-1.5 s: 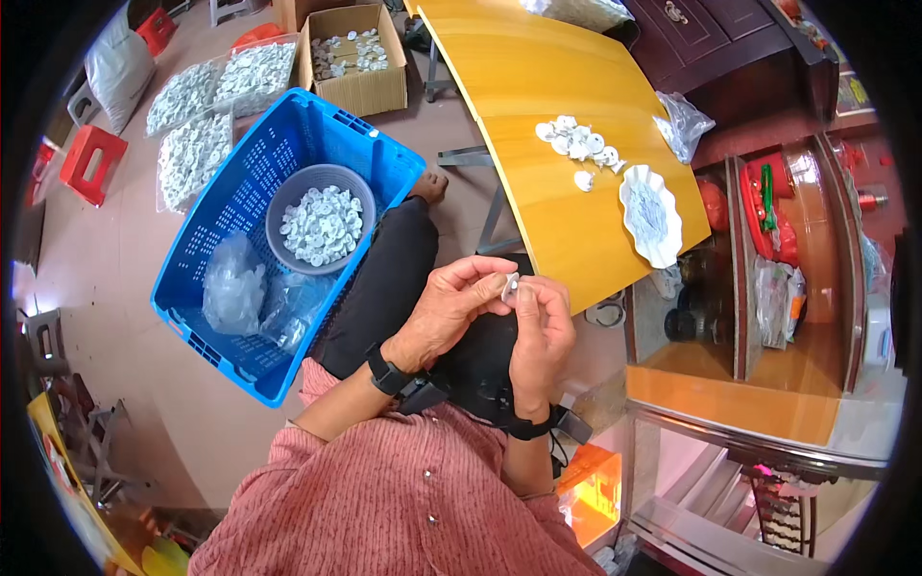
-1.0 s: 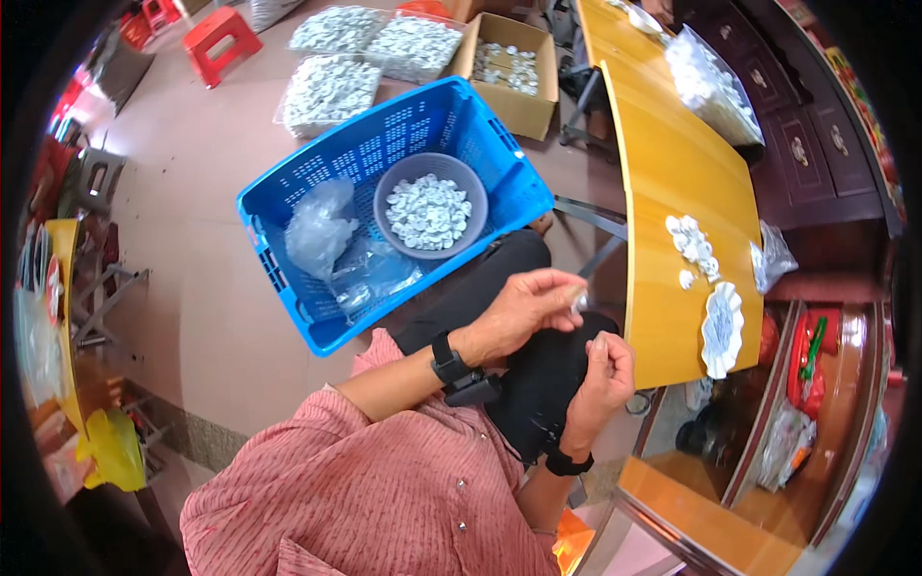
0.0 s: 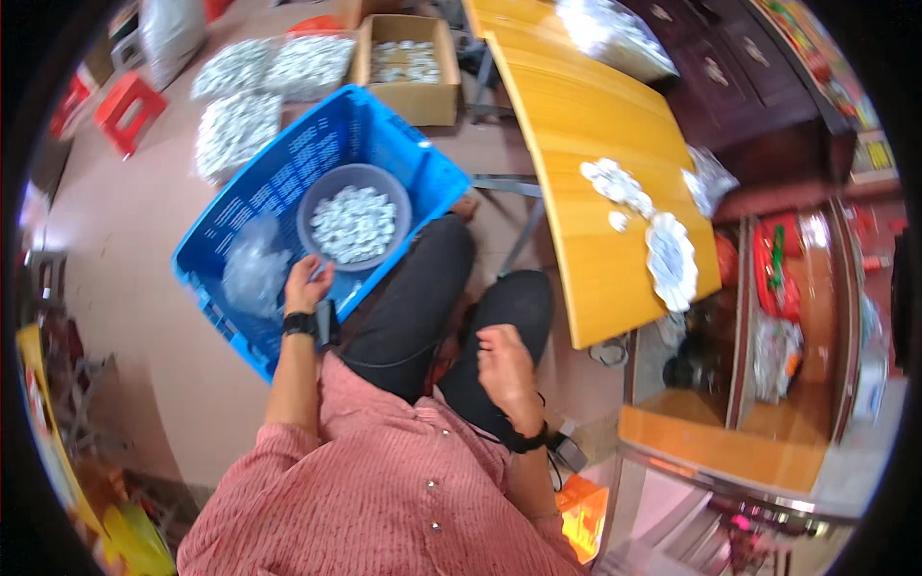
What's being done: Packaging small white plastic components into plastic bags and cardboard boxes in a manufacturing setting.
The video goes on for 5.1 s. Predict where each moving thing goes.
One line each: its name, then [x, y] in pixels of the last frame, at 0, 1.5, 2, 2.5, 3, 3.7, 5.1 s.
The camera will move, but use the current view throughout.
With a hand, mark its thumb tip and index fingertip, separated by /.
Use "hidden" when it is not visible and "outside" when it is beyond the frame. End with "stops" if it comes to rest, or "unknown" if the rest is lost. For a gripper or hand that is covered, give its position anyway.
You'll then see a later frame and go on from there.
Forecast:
clear plastic packing bag: [315, 300] [315, 300] [315, 300] [332, 297] [304, 282] [382, 299] [396, 281]
crumpled translucent plastic bag: [255, 268] [239, 251] [236, 270] stops
left hand: [310, 255]/[312, 255] [233, 275]/[233, 271] [298, 303]/[299, 303] [311, 321]/[307, 317] [269, 274]/[271, 260] [317, 305]/[323, 287] [348, 292]/[361, 283]
right hand: [489, 353]/[483, 336] [400, 334]/[402, 326] [392, 336]/[390, 324] [392, 337]/[388, 322] [390, 324]/[393, 314] [446, 276]/[448, 263] [481, 236]/[466, 228]

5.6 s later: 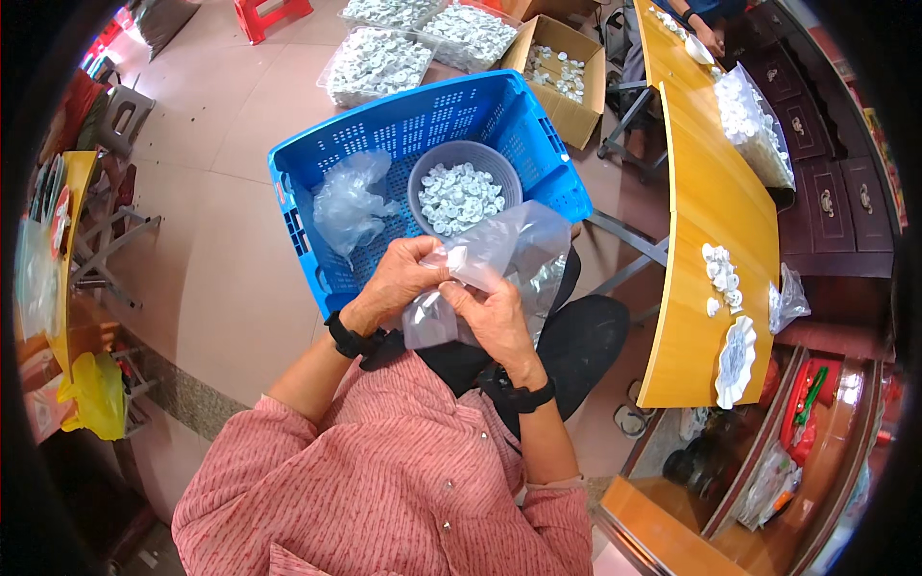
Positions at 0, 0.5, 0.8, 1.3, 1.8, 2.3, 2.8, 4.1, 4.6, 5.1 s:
clear plastic packing bag: [497, 271] [506, 271] [466, 274] [485, 275] [454, 240] [453, 236] [464, 254] [466, 265] [551, 229] [568, 253]
left hand: [450, 266]/[449, 267] [443, 254]/[440, 259] [429, 240]/[408, 241] [451, 265]/[452, 265] [374, 201]/[369, 202] [371, 180]/[375, 178] [427, 214]/[431, 200] [410, 226]/[435, 207] [399, 172]/[412, 177] [422, 218]/[414, 223]
right hand: [450, 284]/[450, 272] [481, 278]/[476, 275] [545, 265]/[537, 266] [497, 258]/[495, 252] [517, 262]/[511, 267] [526, 258]/[535, 247] [487, 257]/[488, 250] [575, 299]/[575, 285] [626, 297]/[628, 280] [626, 323]/[638, 304]

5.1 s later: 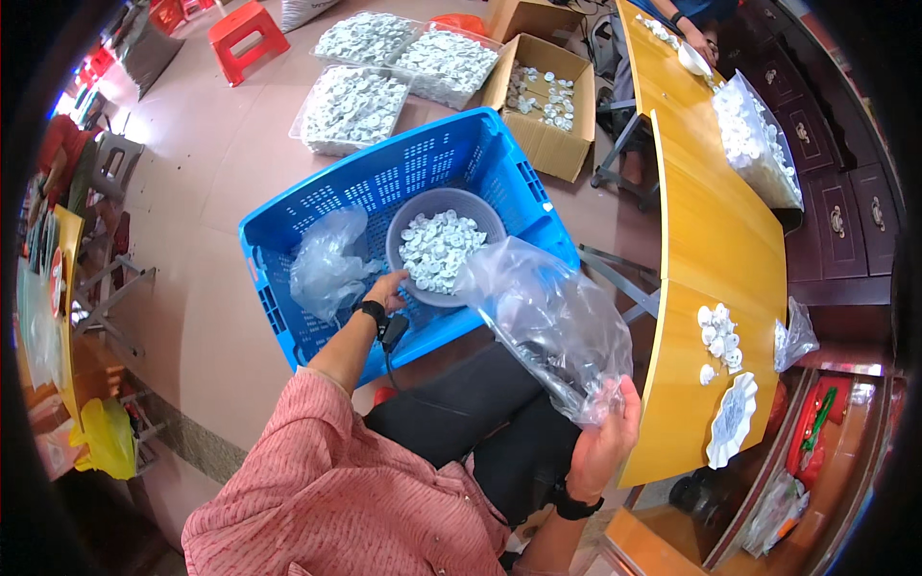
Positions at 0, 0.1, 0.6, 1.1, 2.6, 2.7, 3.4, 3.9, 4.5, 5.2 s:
clear plastic packing bag: [547, 325] [556, 328] [541, 336] [545, 318] [531, 313] [533, 313] [554, 310] [522, 336] [518, 372] [509, 389]
purple plastic colander: [445, 246] [453, 247] [447, 238] [394, 238] [454, 525] [452, 523] [467, 474] [471, 470] [457, 539] [448, 543]
batch of white plastic components: [441, 251] [451, 251] [445, 245] [394, 250] [443, 536] [441, 534] [458, 475] [464, 469] [451, 550] [440, 550]
left hand: [406, 272]/[400, 274] [416, 275]/[414, 278] [407, 275]/[406, 277] [356, 286]/[350, 286] [381, 448]/[393, 427] [384, 448]/[394, 426] [490, 287]/[481, 261] [419, 322]/[433, 320] [373, 369]/[378, 358] [349, 413]/[353, 409]
right hand: [607, 403]/[623, 378] [612, 407]/[626, 383] [598, 413]/[613, 393] [593, 385]/[607, 370] [604, 399]/[601, 377] [603, 401]/[601, 379] [596, 409]/[599, 388] [614, 405]/[622, 379] [603, 450]/[609, 444] [600, 481]/[590, 458]

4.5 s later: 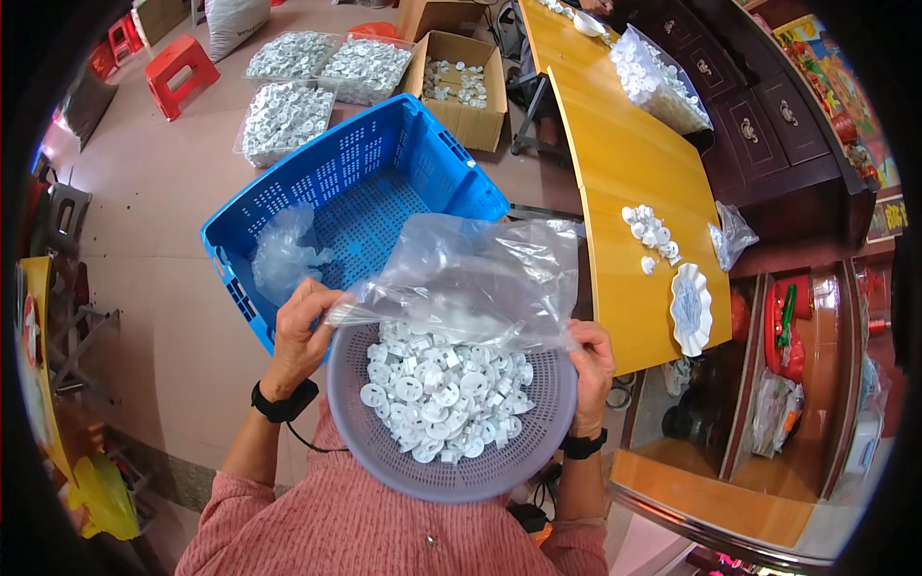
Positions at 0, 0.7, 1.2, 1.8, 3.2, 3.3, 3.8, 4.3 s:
clear plastic packing bag: [473, 281] [468, 298] [440, 282] [370, 269] [341, 264] [339, 259] [352, 247] [399, 237]
purple plastic colander: [451, 392] [450, 391] [442, 383] [401, 340] [379, 319] [379, 321] [395, 323] [440, 341]
batch of white plastic components: [447, 389] [443, 388] [435, 384] [385, 331] [339, 287] [335, 280] [341, 277] [368, 259]
left hand: [344, 309]/[347, 297] [329, 357]/[332, 349] [314, 316]/[330, 308] [283, 319]/[297, 322] [285, 313]/[283, 317] [291, 315]/[289, 319] [271, 299]/[275, 310] [238, 270]/[272, 286]
right hand: [572, 346]/[576, 337] [580, 377]/[563, 358] [623, 324]/[577, 345] [525, 200]/[500, 254] [467, 170]/[454, 226] [463, 174]/[452, 229] [512, 151]/[492, 212] [634, 141]/[600, 218]

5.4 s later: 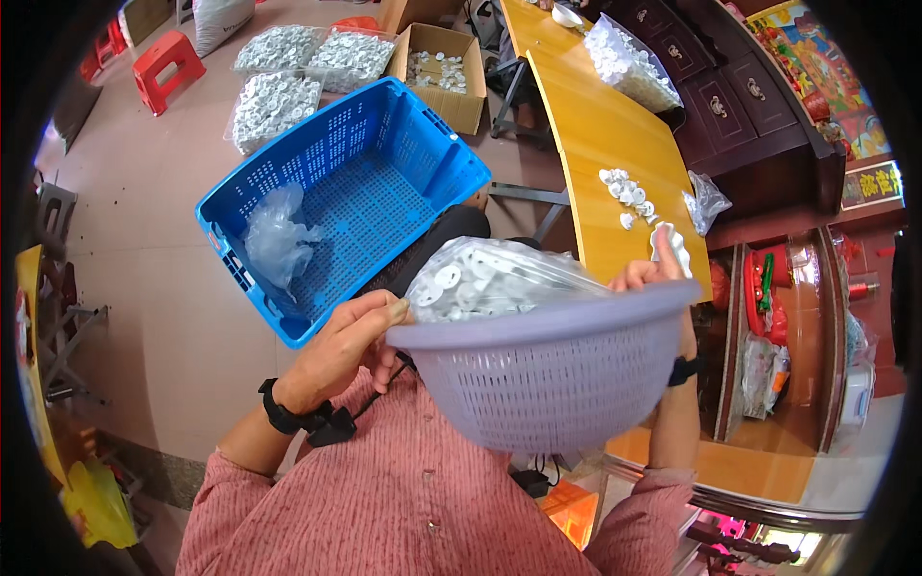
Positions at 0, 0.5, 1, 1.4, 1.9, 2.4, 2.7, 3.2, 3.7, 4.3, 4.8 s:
clear plastic packing bag: [497, 276] [455, 250] hidden hidden hidden hidden hidden [461, 360] [491, 325] [496, 326] [501, 327]
purple plastic colander: [547, 363] [553, 332] [538, 311] [532, 250] [565, 225] [555, 241] [552, 247] [512, 194] [359, 170] [376, 205] [387, 209]
batch of white plastic components: [483, 284] [458, 252] hidden hidden hidden hidden hidden [477, 327] [483, 337] [484, 338] [494, 334]
left hand: [397, 306]/[407, 332] [394, 284]/[403, 314] [431, 314]/[426, 329] [405, 248]/[407, 289] [447, 202]/[435, 257] [448, 203]/[438, 233] [436, 204]/[442, 234] [336, 144]/[373, 133] [351, 188]/[343, 192] [395, 229]/[381, 214] [403, 401]/[453, 389]
right hand: [667, 234]/[641, 279] [650, 264]/[632, 249] unknown

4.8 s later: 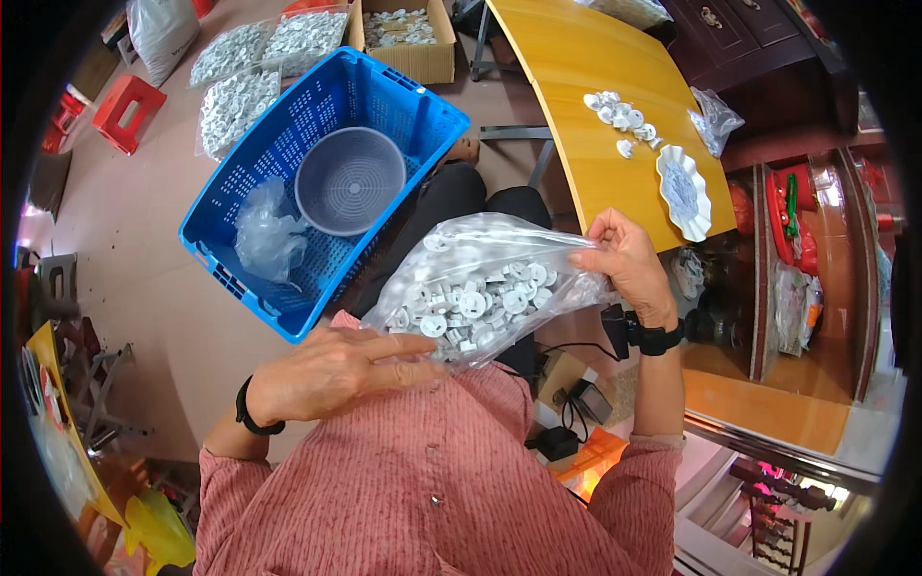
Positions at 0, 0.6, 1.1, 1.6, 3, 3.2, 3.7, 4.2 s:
clear plastic packing bag: [483, 292] [498, 297] [569, 262] [655, 177] [654, 199] [662, 205] [654, 223] [710, 283]
batch of white plastic components: [475, 302] [477, 304] [557, 260] [624, 170] [628, 210] [635, 218] [633, 230] [679, 283]
left hand: [384, 392]/[432, 374] [379, 327]/[395, 316] [511, 41]/[543, 22] [730, 64]/[738, 58] [723, 110]/[707, 101] [735, 136]/[725, 126] [745, 169]/[761, 177] [600, 109]/[609, 115]
right hand: [574, 260]/[590, 239] [606, 317]/[587, 317] [735, 284]/[724, 289] [722, 249]/[714, 227] [761, 214]/[751, 198] [758, 206]/[752, 173] [743, 190]/[733, 159] [822, 301]/[824, 282]

